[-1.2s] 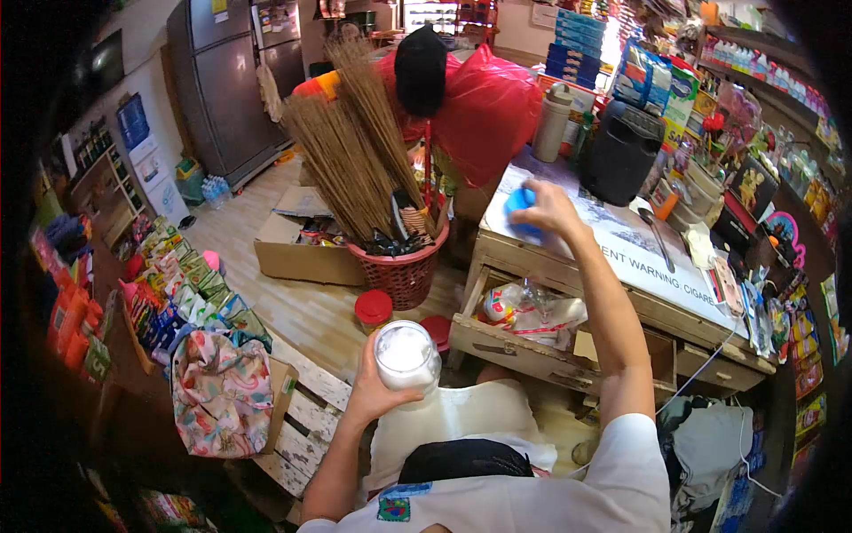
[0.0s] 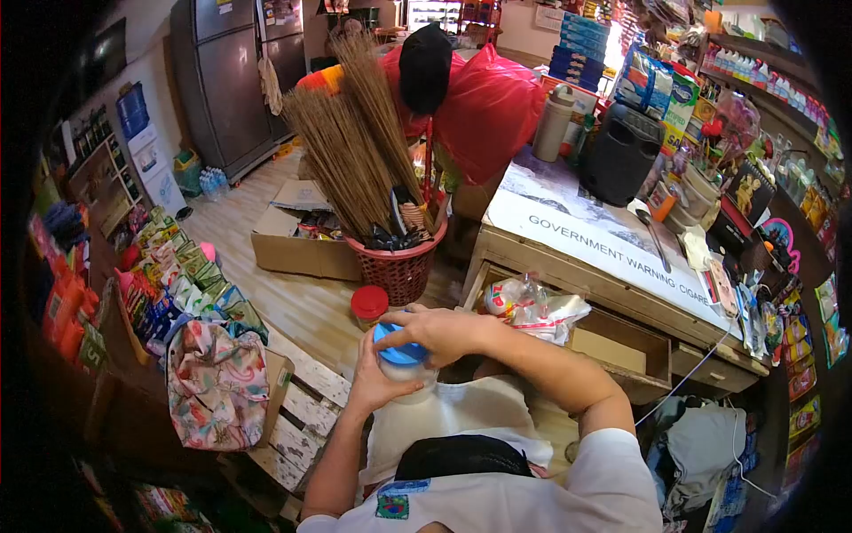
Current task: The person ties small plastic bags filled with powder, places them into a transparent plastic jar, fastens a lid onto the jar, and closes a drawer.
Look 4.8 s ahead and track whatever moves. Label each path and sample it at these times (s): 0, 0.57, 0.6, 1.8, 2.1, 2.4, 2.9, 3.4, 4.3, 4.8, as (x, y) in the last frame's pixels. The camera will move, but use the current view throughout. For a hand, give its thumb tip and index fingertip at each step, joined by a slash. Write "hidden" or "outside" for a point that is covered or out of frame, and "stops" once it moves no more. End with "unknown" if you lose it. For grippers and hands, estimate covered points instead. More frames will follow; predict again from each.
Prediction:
transparent plastic jar with powder bags: (406, 372) (404, 369) (404, 368) (402, 370) (408, 377) (410, 384) (418, 385) (424, 387) (412, 378) (400, 387)
blue jar lid: (398, 344) (396, 342) (396, 341) (388, 343) (387, 338) (389, 342) (397, 342) (412, 343) (414, 352) (418, 371)
left hand: (419, 385)/(381, 326) (418, 385)/(380, 327) (417, 385)/(380, 327) (419, 385)/(381, 336) (418, 383)/(384, 334) (423, 389)/(388, 339) (430, 388)/(400, 336) (436, 393)/(409, 337) (377, 380)/(377, 370) (352, 370)/(403, 358)
right hand: (418, 370)/(385, 348) (422, 368)/(374, 340) (423, 367)/(372, 344) (391, 372)/(365, 346) (385, 365)/(366, 339) (390, 372)/(372, 344) (401, 375)/(381, 345) (411, 378)/(399, 346) (422, 387)/(396, 347) (409, 408)/(379, 368)

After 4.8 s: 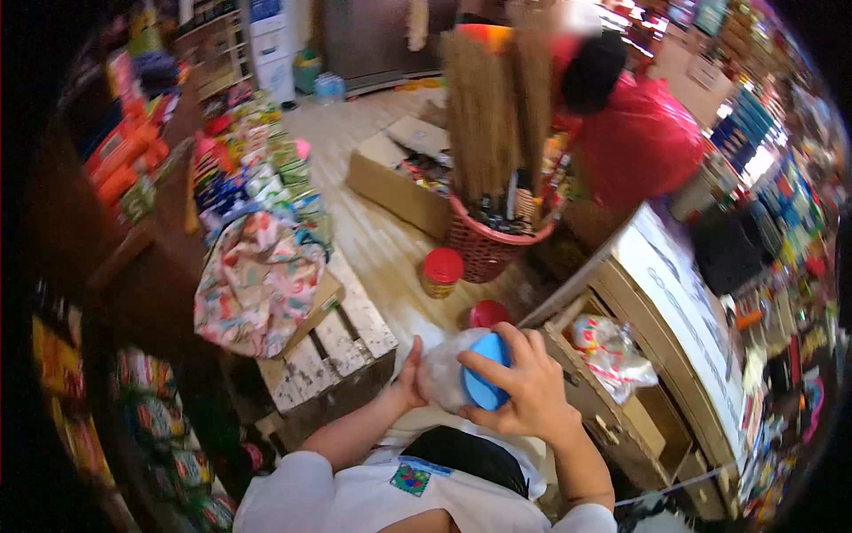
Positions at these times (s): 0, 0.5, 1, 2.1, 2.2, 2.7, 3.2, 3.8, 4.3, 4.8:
transparent plastic jar with powder bags: (455, 373) (453, 370) (446, 342) (427, 307) (428, 308) (429, 316) (446, 308) (451, 310) (451, 310) hidden
blue jar lid: (489, 370) (489, 357) (488, 350) (439, 286) (436, 289) (437, 303) (453, 297) stops
left hand: (415, 334)/(468, 344) (414, 347)/(449, 346) (393, 316)/(429, 292) (402, 322)/(394, 304) (404, 321)/(394, 301) (403, 320)/(391, 298) (401, 322)/(391, 305) (403, 325)/(396, 306) (426, 315)/(424, 297) (597, 388)/(619, 377)
right hand: (472, 410)/(467, 359) (468, 389)/(468, 343) (465, 385)/(464, 313) (432, 305)/(435, 270) (429, 308)/(434, 274) (436, 317)/(434, 293) (447, 309)/(451, 286) (408, 296)/(406, 278) (662, 404)/(670, 386) (649, 437)/(664, 436)

